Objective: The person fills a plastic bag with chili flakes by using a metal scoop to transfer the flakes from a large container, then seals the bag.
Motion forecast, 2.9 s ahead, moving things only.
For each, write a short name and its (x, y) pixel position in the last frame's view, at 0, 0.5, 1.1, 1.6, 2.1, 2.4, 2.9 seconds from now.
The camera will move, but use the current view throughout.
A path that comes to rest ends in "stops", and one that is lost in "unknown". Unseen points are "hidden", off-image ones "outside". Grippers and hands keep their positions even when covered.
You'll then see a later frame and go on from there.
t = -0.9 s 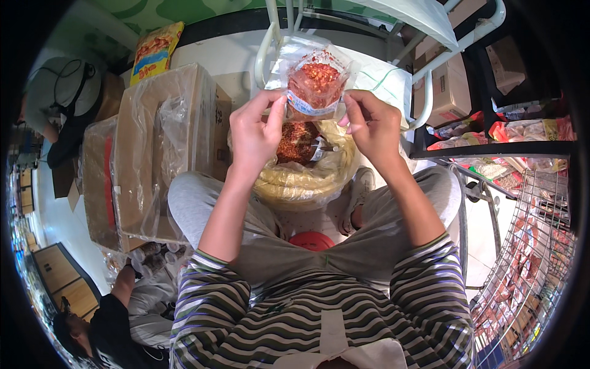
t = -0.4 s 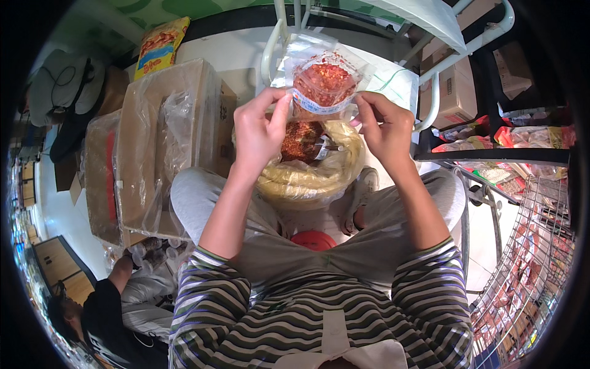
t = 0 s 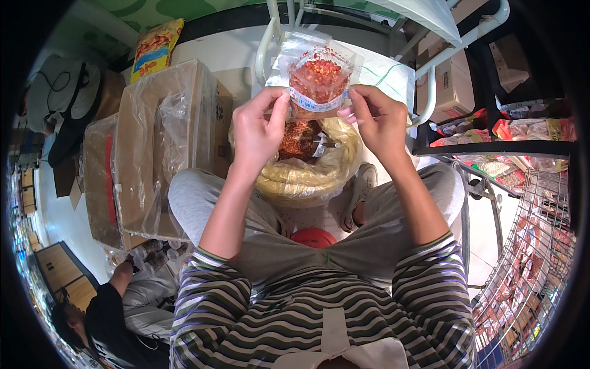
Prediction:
small clear plastic bag of chili flakes: (319, 81) (313, 89) (313, 88) (317, 86) stops

